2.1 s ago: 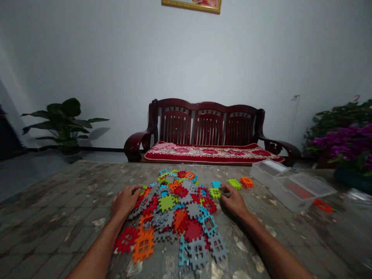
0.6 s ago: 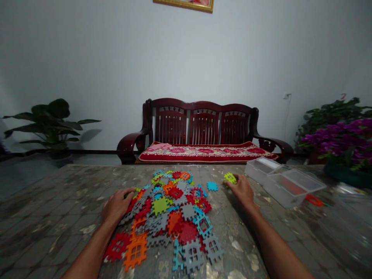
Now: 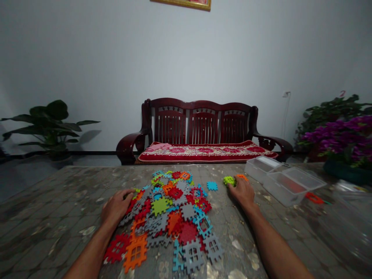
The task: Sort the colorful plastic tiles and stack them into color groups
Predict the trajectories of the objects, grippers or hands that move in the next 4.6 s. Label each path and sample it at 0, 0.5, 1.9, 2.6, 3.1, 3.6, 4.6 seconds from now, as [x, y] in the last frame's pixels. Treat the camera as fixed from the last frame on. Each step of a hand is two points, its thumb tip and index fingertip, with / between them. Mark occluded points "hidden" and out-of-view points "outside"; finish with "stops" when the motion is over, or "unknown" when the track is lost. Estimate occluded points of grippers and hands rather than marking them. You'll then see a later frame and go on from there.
lime green plastic tile: hidden hidden hidden hidden [198, 175] [204, 181] [228, 178]
right hand: [230, 183]/[233, 177] [226, 184]/[233, 175] [193, 185]/[193, 183] [194, 183]/[195, 183] [204, 176]/[200, 174] [206, 185]/[205, 175] [228, 182]/[234, 174]

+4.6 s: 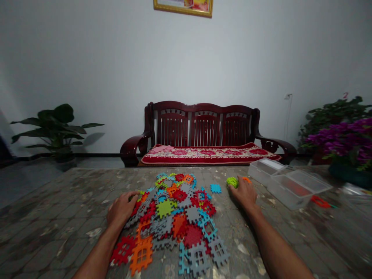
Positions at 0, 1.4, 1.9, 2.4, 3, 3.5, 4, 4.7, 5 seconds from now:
orange plastic tile: [173, 189] [173, 189] [172, 191] [181, 184] [227, 199] [226, 198] [225, 197] [225, 197] [245, 177]
right hand: [231, 185]/[237, 177] [212, 183]/[207, 181] [173, 193]/[172, 190] [184, 184]/[183, 184] [229, 205]/[225, 192] [225, 202]/[228, 190] [224, 199]/[227, 190] [224, 199]/[225, 188] [242, 180]/[245, 170]

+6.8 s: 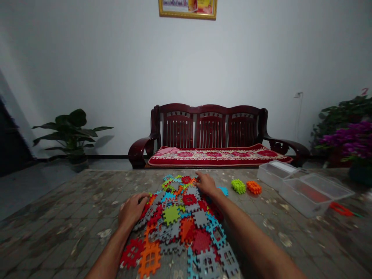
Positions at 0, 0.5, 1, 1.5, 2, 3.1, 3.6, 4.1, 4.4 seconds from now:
orange plastic tile: [194, 181] [212, 181] [227, 201] hidden hidden hidden hidden [228, 211] [228, 211]
light blue plastic tile: hidden [206, 183] [206, 183] [206, 183] [209, 182] [218, 184] [218, 186] stops
right hand: [197, 184]/[195, 173] [214, 181]/[211, 181] [232, 200]/[226, 197] [214, 187]/[211, 181] [212, 182]/[208, 177] [219, 189]/[219, 179] [223, 192]/[215, 182] [228, 201]/[224, 200] [223, 201]/[218, 198]

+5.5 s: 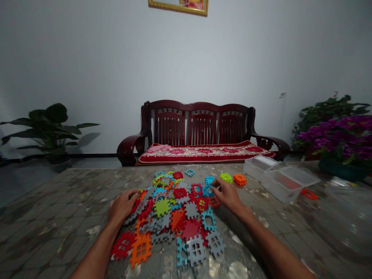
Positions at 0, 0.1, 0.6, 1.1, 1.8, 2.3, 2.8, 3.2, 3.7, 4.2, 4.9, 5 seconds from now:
light blue plastic tile: [208, 191] [214, 184] [218, 188] [220, 185] [211, 183] [210, 179] [210, 179] [210, 179] [210, 179] [210, 179] hidden hidden
light blue plastic tile: hidden hidden [203, 190] [203, 190] [203, 190] [202, 190] [201, 189] [201, 189] [204, 188] [212, 191] [212, 181] [212, 179]
right hand: [213, 188]/[211, 188] [220, 187]/[217, 185] [219, 193]/[220, 186] [223, 190]/[223, 182] [209, 187]/[208, 184] [201, 189]/[197, 181] [201, 193]/[200, 188] [201, 195]/[200, 184] [209, 184]/[206, 181] [221, 189]/[218, 186] [214, 186]/[215, 182] [214, 183]/[216, 179]

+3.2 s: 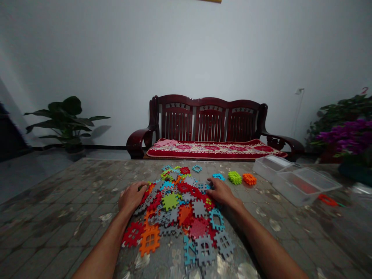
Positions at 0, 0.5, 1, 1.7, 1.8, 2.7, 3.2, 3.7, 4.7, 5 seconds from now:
light blue plastic tile: [209, 186] [212, 185] [220, 189] [221, 178] [220, 177] [218, 176] [216, 176] stops
right hand: [208, 191]/[207, 181] [217, 182]/[214, 179] [229, 188]/[226, 184] [222, 184]/[223, 180] [222, 181]/[224, 177] [220, 179]/[223, 172] [214, 179]/[223, 170] [218, 181]/[223, 169] [220, 184]/[223, 171] [221, 185]/[221, 171]

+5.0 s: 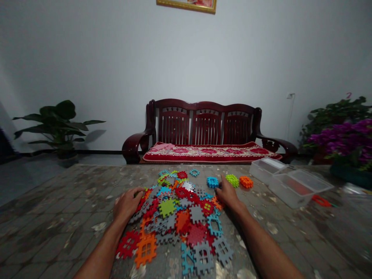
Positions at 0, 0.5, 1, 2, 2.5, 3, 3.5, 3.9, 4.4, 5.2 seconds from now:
right hand: [218, 189]/[219, 175] [217, 190]/[212, 171] [217, 189]/[208, 172] [217, 188]/[206, 171] [209, 184]/[212, 169] [211, 185]/[212, 172] [221, 192]/[214, 188] [221, 192]/[213, 188] [206, 187]/[199, 183] [201, 175]/[200, 172]

